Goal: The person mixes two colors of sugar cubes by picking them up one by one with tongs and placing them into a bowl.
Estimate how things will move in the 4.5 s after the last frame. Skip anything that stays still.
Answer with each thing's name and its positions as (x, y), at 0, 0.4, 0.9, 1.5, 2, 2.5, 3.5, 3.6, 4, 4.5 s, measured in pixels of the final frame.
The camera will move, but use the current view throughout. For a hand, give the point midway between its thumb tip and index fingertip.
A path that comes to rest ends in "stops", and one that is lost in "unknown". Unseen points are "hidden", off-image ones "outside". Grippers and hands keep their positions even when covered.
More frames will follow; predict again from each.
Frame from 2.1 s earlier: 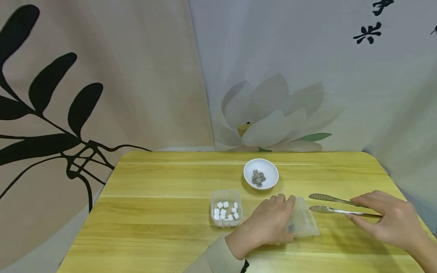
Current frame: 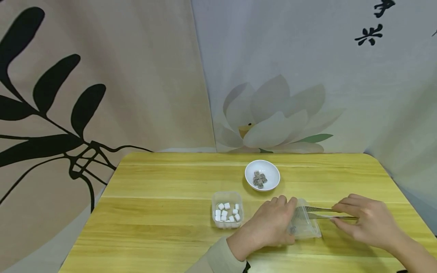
metal tongs: (328, 213) (341, 211) (347, 200) (307, 171) (304, 171) (323, 182) (340, 214) (339, 215) (325, 221) (323, 216)
brown sugar cube: (298, 212) (307, 207) (311, 194) (278, 167) (265, 175) (265, 175) (265, 175) (265, 175) hidden hidden
right hand: (327, 216) (344, 215) (350, 204) (308, 173) (304, 174) (321, 186) (337, 217) (334, 217) (325, 222) (324, 219)

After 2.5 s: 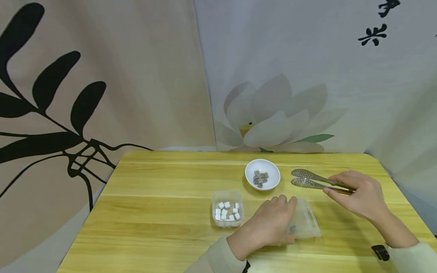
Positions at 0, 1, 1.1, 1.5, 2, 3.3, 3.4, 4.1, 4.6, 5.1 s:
metal tongs: (324, 183) (340, 214) (338, 215) (324, 221) (323, 216) (337, 212) (340, 211) (340, 194) (310, 178) (306, 178)
brown sugar cube: hidden hidden hidden hidden hidden (305, 209) (307, 207) (306, 189) (281, 173) hidden
right hand: (321, 186) (336, 217) (334, 217) (325, 222) (324, 219) (337, 215) (340, 215) (341, 198) (309, 181) (306, 180)

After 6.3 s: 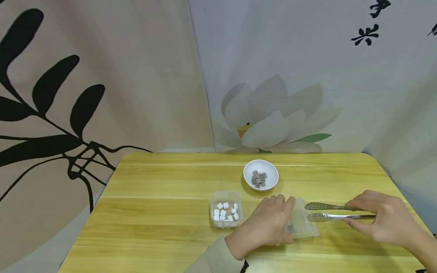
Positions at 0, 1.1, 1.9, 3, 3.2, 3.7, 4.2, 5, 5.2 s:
metal tongs: (341, 212) (322, 223) (341, 214) (308, 174) (301, 175) (324, 181) (344, 198) (325, 222) (320, 224)
brown sugar cube: hidden (291, 227) (307, 211) (278, 168) (273, 169) (266, 183) stops
right hand: (339, 215) (323, 224) (342, 217) (308, 177) (301, 176) (323, 184) (344, 201) (326, 224) (323, 225)

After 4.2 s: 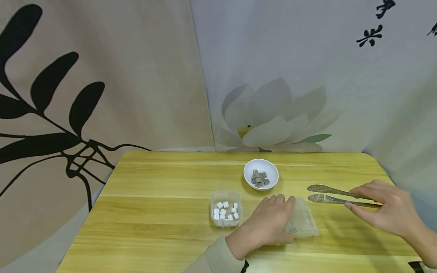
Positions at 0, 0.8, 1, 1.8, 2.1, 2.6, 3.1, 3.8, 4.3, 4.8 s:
metal tongs: (344, 197) (325, 222) (320, 223) (331, 219) (337, 216) (347, 209) (327, 182) (295, 173) (315, 177) (320, 183)
brown sugar cube: hidden hidden hidden (298, 221) (302, 216) (308, 205) (292, 177) (268, 169) hidden hidden
right hand: (345, 200) (326, 223) (323, 224) (332, 222) (338, 219) (350, 214) (328, 186) (296, 176) (315, 180) (319, 187)

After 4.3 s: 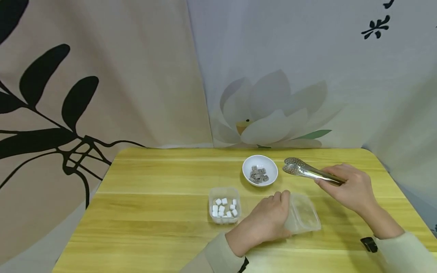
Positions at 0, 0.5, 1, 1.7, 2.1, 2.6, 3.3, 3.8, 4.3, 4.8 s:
metal tongs: (315, 174) (320, 180) (319, 180) (306, 184) (301, 187) (292, 190) (287, 191) (280, 192) (268, 194) (260, 195)
clear plastic container of white sugar cubes: (225, 206) (225, 206) (225, 206) (225, 206) (225, 206) (225, 206) (226, 206) (230, 202) stops
left hand: (284, 217) (286, 223) (279, 219) (257, 215) (226, 203) (213, 203) (215, 204) (219, 201) (225, 198) (227, 198)
right hand: (314, 177) (319, 183) (319, 183) (306, 186) (300, 188) (291, 191) (287, 192) (280, 194) (265, 194) (258, 197)

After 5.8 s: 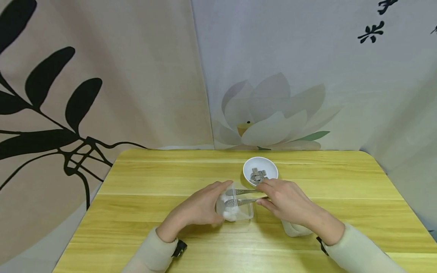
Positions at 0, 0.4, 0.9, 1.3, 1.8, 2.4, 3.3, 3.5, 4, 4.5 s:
metal tongs: (255, 196) (251, 193) (252, 193) (257, 192) (267, 192) (286, 167) (273, 191) (271, 194) (261, 198) (261, 197)
white sugar cube: hidden hidden (226, 195) (230, 194) (240, 194) (262, 165) (263, 174) stops
right hand: (252, 196) (250, 194) (251, 193) (256, 192) (266, 192) (288, 171) (271, 192) (267, 195) stops

